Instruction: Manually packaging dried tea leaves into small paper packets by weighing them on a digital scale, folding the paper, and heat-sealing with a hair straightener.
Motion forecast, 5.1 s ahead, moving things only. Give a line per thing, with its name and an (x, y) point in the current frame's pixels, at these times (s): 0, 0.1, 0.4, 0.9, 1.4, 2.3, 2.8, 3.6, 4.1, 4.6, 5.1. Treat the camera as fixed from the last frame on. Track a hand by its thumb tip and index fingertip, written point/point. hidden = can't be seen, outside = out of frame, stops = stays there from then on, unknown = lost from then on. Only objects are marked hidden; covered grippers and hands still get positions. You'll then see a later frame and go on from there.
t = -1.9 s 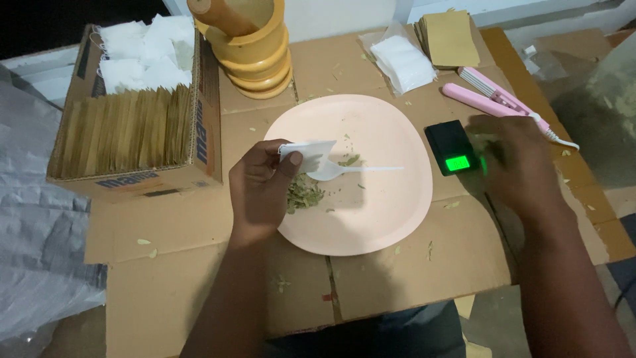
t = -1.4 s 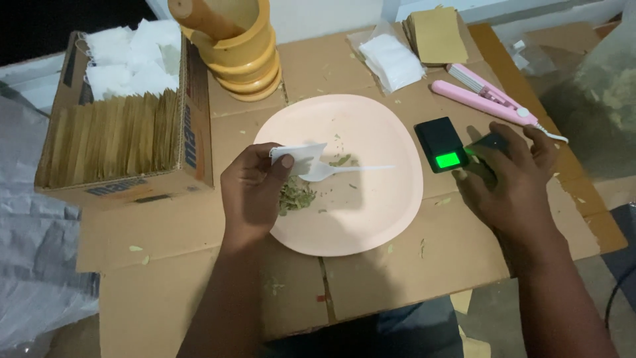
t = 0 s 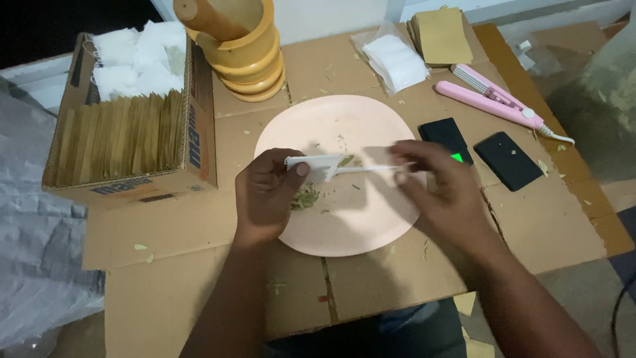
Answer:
white tea bag with dried leaves: (317, 166) (315, 167) (320, 171) (450, 114) (443, 124) (443, 126) stops
right hand: (401, 180)/(396, 149) (368, 190)/(367, 157) (340, 171)/(336, 160) (469, 107)/(470, 101) (466, 122)/(458, 121) (496, 113)/(497, 102) (497, 114)/(497, 103) (497, 114)/(497, 104) (495, 115)/(496, 105) (494, 115)/(494, 102) (439, 104)/(425, 98)

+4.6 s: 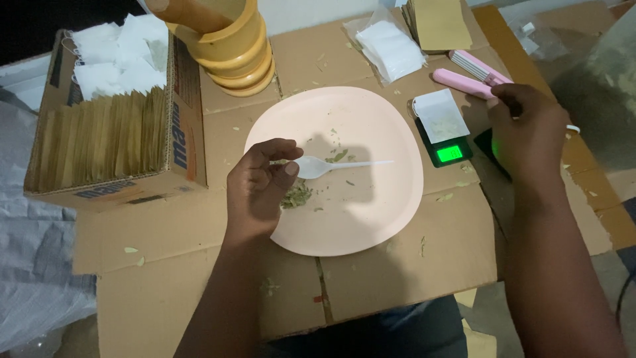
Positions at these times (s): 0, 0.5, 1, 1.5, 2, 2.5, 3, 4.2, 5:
white tea bag with dried leaves: (441, 115) (439, 119) (440, 107) (289, 149) (282, 155) (288, 155) (294, 161) (297, 158) (294, 153)
white plastic spoon: (341, 165) (341, 165) (341, 165) (341, 165) (336, 163) (346, 140) (341, 127) (335, 143) (332, 146)
left hand: (294, 164)/(292, 148) (290, 166)/(287, 147) (288, 164)/(287, 146) (301, 170)/(282, 137) (268, 151)/(266, 146) (272, 153)/(276, 158) (272, 161)/(275, 160) (284, 162)/(270, 136) (278, 156)/(265, 135)
right hand: (495, 102)/(495, 88) (436, 92)/(422, 86) (444, 73)/(450, 83) (300, 134)/(298, 139) (341, 155)/(332, 144) (357, 144)/(350, 136) (360, 121)/(345, 126) (349, 137)/(337, 139) (345, 140)/(331, 134)

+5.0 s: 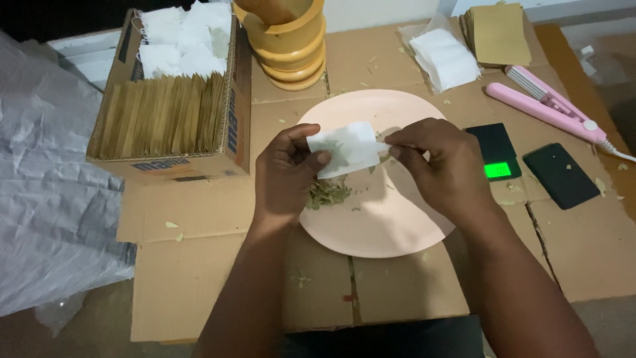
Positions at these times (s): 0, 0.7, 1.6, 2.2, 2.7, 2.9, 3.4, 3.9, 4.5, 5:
white tea bag with dried leaves: (343, 150) (341, 148) (339, 155) (324, 140) (324, 131) (347, 142) (363, 156) (359, 161) stops
white plastic spoon: (383, 147) (385, 143) (382, 152) (402, 136) (389, 167) stops
left hand: (327, 152)/(317, 130) (321, 149)/(311, 126) (318, 148)/(312, 126) (297, 141)/(292, 121) (302, 139)/(301, 128) (322, 144)/(321, 136) (347, 158)/(353, 152) (344, 156)/(346, 150) (337, 155)/(339, 145) (340, 155)/(340, 149)
right hand: (399, 143)/(386, 136) (405, 139)/(397, 131) (395, 152)/(385, 141) (418, 135)/(410, 126) (385, 147)/(378, 132) (374, 153)/(373, 139) (381, 146)/(377, 136) (380, 155)/(372, 145) (507, 138)/(498, 116) (513, 181)/(510, 146)

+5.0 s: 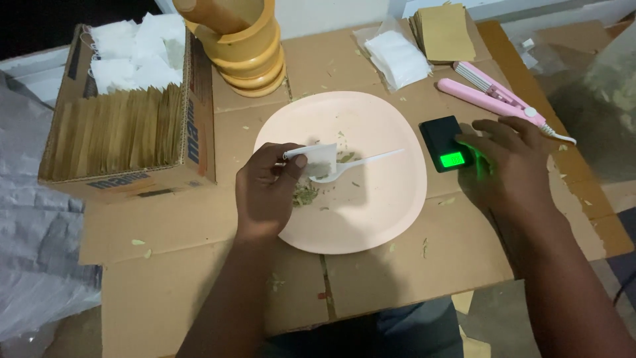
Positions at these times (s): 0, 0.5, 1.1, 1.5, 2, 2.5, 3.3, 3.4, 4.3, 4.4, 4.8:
white tea bag with dried leaves: (315, 160) (315, 161) (316, 162) (317, 162) (317, 162) (317, 162) (325, 164) (324, 164) (456, 114) (453, 118) (447, 124)
right hand: (466, 168)/(459, 136) (460, 174)/(452, 137) (461, 174)/(452, 135) (460, 171)/(454, 135) (480, 163)/(476, 148) (471, 166)/(471, 150) (401, 171)/(393, 144) (358, 179)/(353, 150) (467, 124)/(480, 95) (466, 129)/(474, 102) (461, 132)/(467, 103)

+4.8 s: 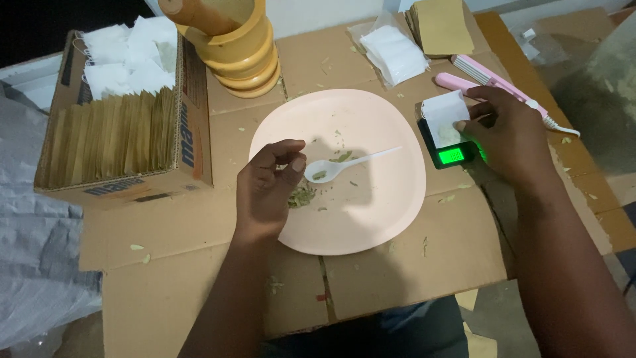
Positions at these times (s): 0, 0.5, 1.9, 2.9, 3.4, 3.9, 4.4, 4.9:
white tea bag with dried leaves: (445, 118) (445, 120) (445, 120) (445, 120) (445, 120) (443, 122) (370, 133) (324, 164)
right hand: (460, 127)/(466, 97) (485, 111)/(488, 91) (509, 105)/(509, 90) (508, 105)/(507, 90) (499, 106)/(500, 90) (442, 93)/(425, 93) (394, 103)/(374, 110) (368, 115)/(350, 90)

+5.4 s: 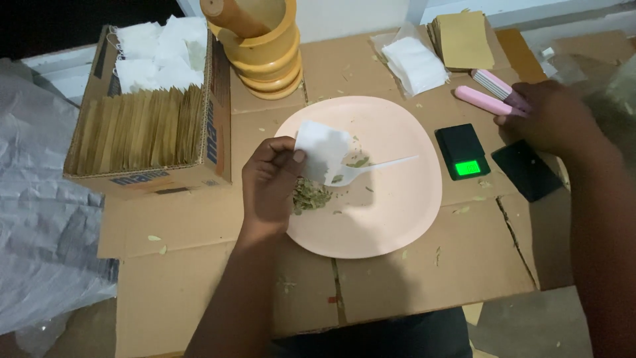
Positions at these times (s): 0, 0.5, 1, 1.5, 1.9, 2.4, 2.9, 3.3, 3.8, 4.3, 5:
white tea bag with dried leaves: (321, 152) (322, 151) (320, 164) (321, 166) (322, 167) (323, 167) (324, 167) (324, 166) (324, 167) (325, 167) (319, 172)
pink hair straightener: (505, 100) (492, 90) (359, 148) (359, 150) (360, 150) (360, 149) (361, 148) (361, 148) (360, 149) (360, 149) (353, 160)
right hand: (496, 124)/(512, 113) (498, 123)/(496, 73) (360, 164)/(351, 132) (363, 165)/(359, 134) (363, 164)/(359, 136) (363, 162)/(359, 135) (363, 163)/(360, 135) (363, 161)/(360, 134) (365, 160)/(362, 137) (365, 161)/(362, 137) (358, 173)/(354, 145)

